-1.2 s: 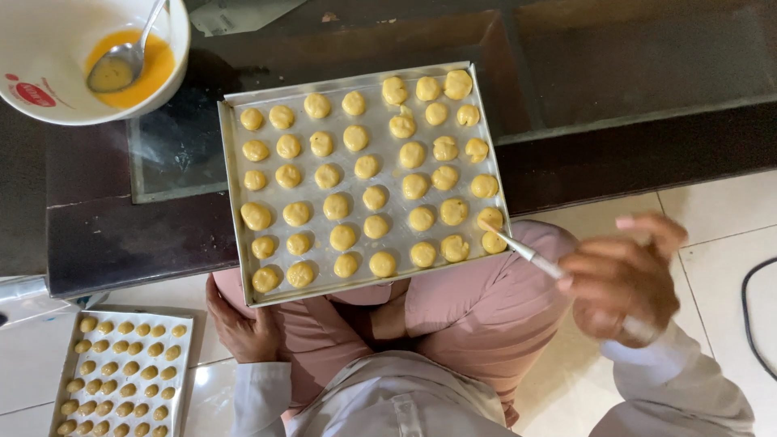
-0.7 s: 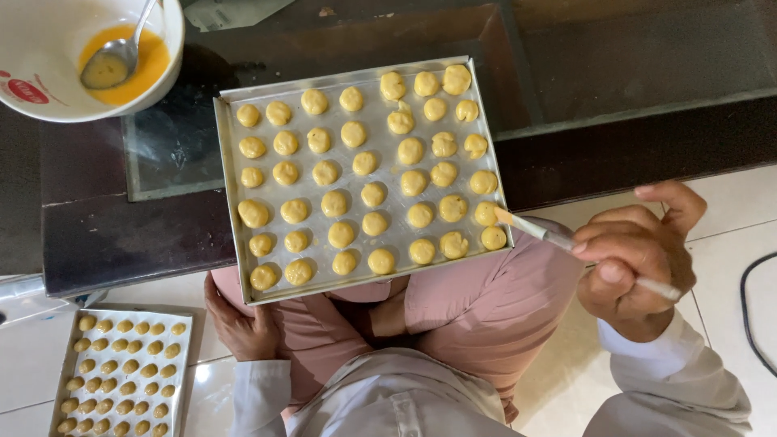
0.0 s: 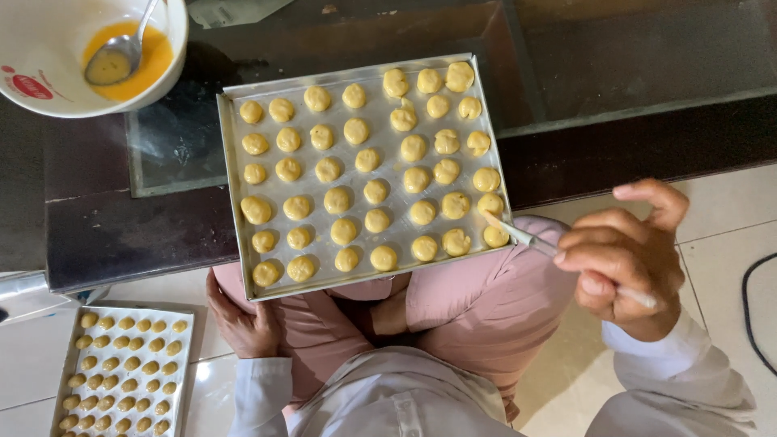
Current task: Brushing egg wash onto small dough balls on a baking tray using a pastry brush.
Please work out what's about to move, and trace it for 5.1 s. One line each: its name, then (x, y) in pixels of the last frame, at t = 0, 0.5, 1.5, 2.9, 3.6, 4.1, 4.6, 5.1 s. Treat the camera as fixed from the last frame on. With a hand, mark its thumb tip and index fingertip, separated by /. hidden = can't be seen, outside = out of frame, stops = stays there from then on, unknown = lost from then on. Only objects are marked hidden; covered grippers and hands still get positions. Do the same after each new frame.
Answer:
pastry brush: (568, 257) (586, 269) (562, 237) (580, 229) (545, 224) (556, 181) (581, 179) (650, 60)
left hand: (262, 290)/(212, 272) (264, 289)/(215, 272) (261, 287)/(212, 271) (255, 285)/(211, 271) (257, 287)/(212, 273) (260, 290)/(212, 274) (215, 316)/(253, 279) (244, 304)/(259, 266)
right hand: (578, 273)/(567, 260) (627, 281)/(591, 274) (577, 251)/(568, 239) (590, 246)/(579, 233) (561, 237)/(548, 229) (567, 191)/(557, 181) (670, 209)/(636, 186) (688, 95)/(667, 85)

